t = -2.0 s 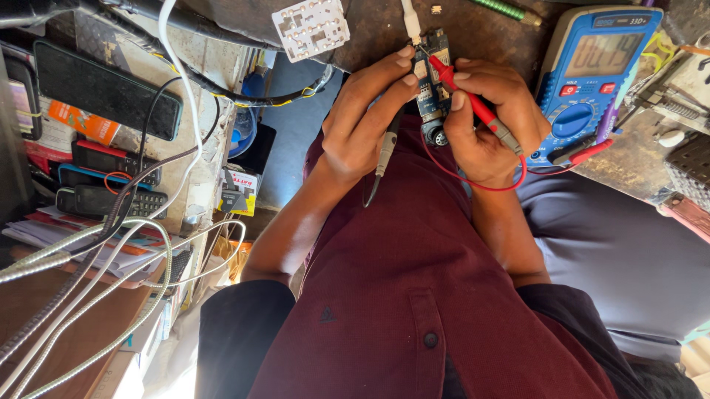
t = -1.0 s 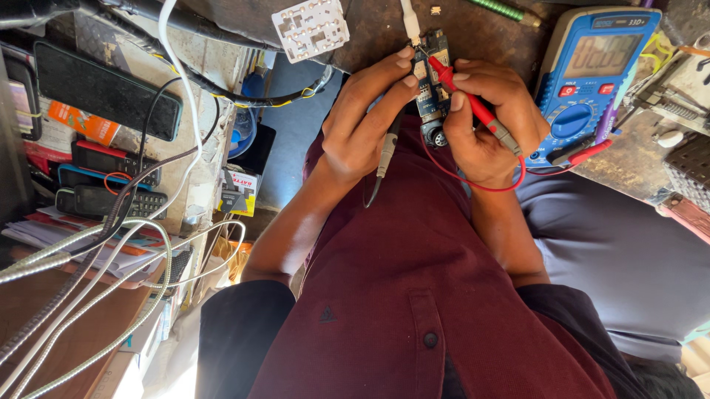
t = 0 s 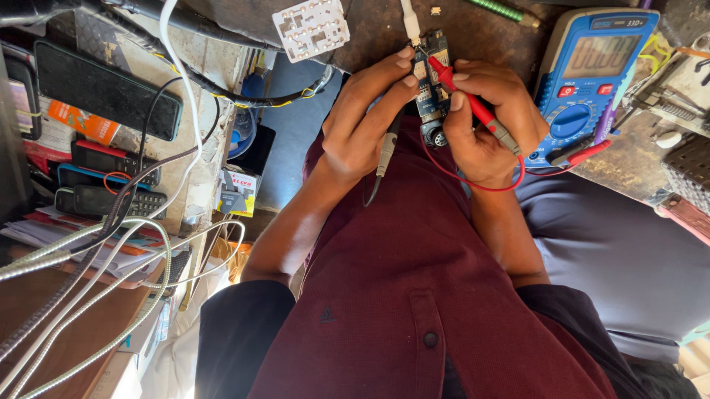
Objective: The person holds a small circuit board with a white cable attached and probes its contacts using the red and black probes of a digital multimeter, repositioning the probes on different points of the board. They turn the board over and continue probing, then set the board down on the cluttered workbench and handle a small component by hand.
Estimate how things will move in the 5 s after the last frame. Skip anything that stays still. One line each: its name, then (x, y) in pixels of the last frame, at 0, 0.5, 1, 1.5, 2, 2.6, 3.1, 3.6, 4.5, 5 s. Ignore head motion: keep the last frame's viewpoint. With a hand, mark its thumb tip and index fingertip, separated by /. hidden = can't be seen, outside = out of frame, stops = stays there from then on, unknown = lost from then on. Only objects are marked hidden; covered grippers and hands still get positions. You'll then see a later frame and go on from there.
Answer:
left hand: (415, 92)/(413, 75) (408, 90)/(407, 74) (411, 79)/(403, 68) (405, 83)/(405, 69) (400, 92)/(406, 71) (405, 82)/(406, 72) (403, 85)/(403, 73) (406, 83)/(408, 72) stops

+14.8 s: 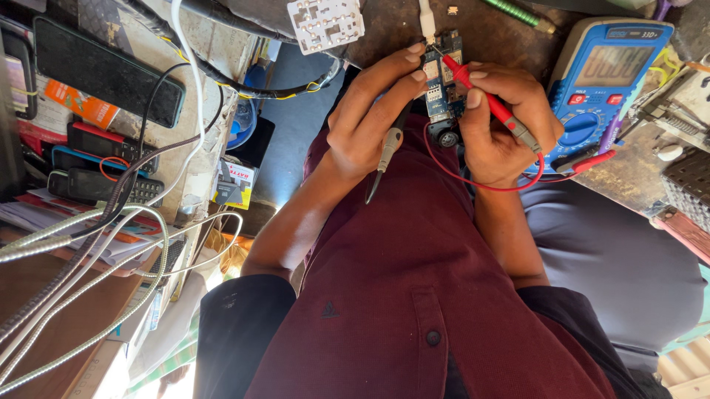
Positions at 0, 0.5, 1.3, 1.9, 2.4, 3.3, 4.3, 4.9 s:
small blue circuit board: (444, 88) (444, 88) (446, 88) (446, 88) (447, 88) (450, 77) (487, 127) (474, 111)
red multimeter probe: (491, 103) (491, 103) (494, 103) (494, 103) (504, 110) (508, 75) (566, 138) (535, 120)
black multimeter probe: (397, 126) (397, 126) (398, 126) (398, 126) (399, 126) (403, 124) (427, 35) outside
white charging cable: (427, 19) (427, 19) (429, 19) (429, 19) (430, 18) (428, 16) (455, 14) (440, 4)
left hand: (422, 87)/(421, 71) (416, 88)/(420, 72) (427, 86)/(423, 70) (428, 87)/(424, 70) (430, 85)/(424, 70) (425, 84)/(422, 69) (410, 13)/outside (403, 29)/outside
right hand: (471, 84)/(482, 78) (471, 85)/(481, 80) (473, 85)/(483, 80) (473, 84)/(484, 79) (488, 93)/(502, 80) (427, 105)/(466, 80) (461, 152)/(529, 145) (450, 137)/(508, 126)

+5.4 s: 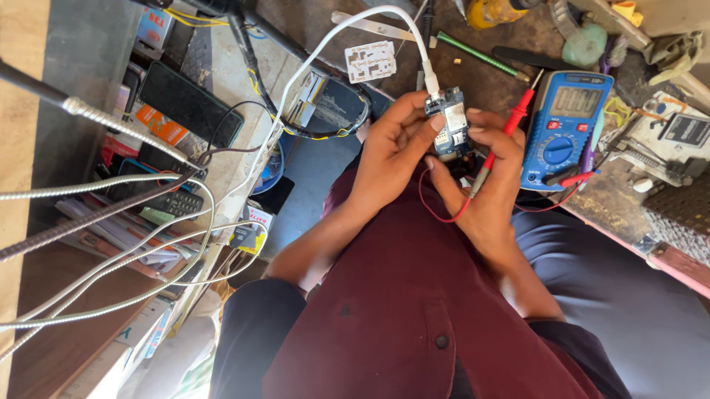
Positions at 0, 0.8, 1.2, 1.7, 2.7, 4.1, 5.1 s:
small blue circuit board: (450, 127) (411, 168) (411, 174) (413, 181) (391, 196) (389, 248) (359, 204)
red multimeter probe: (503, 140) (475, 65) (465, 66) (463, 86) stops
white charging cable: (425, 58) (386, 91) (383, 94) (381, 97) (349, 131) (326, 210) (306, 146)
left hand: (439, 123)/(445, 97) (402, 161)/(405, 126) (402, 166)/(404, 127) (401, 168)/(407, 137) (378, 184)/(379, 158) (376, 243)/(368, 220) (346, 196)/(344, 171)
right hand: (438, 156)/(481, 133) (470, 109)/(454, 88) (458, 107)/(457, 91) (451, 139)/(453, 126) (549, 84)/(549, 72) (694, 19)/(687, 16) (434, 159)/(443, 139)

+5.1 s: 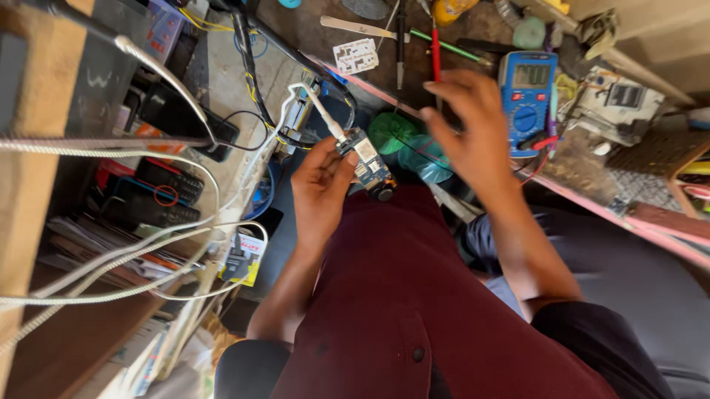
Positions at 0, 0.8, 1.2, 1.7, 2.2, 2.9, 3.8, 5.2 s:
small blue circuit board: (367, 162) (364, 129) (409, 115) (438, 87) (448, 79) (448, 81) (442, 71) (436, 73)
red multimeter probe: (436, 58) (432, 74) (676, 78) (599, 63) (601, 56) stops
black multimeter probe: (401, 47) (412, 60) (648, 61) (581, 46) hidden hidden (583, 39) (583, 39)
white charging cable: (317, 105) (315, 76) (359, 51) (379, 50) (389, 46) (375, 52) stops
small black component: hidden hidden hidden hidden hidden hidden (478, 94) (414, 98)
left hand: (354, 157)/(350, 135) (348, 126)/(344, 106) (392, 109)/(388, 88) (425, 90)/(414, 76) (434, 75)/(407, 91) (428, 73)/(406, 94) (467, 107)/(464, 79) (410, 115)/(411, 110)
right hand: (431, 112)/(437, 89) (424, 88)/(432, 65) (643, 108)/(648, 99) (597, 92)/(600, 77) (541, 41)/(538, 24) (500, 29)/(498, 24) (487, 97)/(494, 80) (430, 94)/(433, 49)

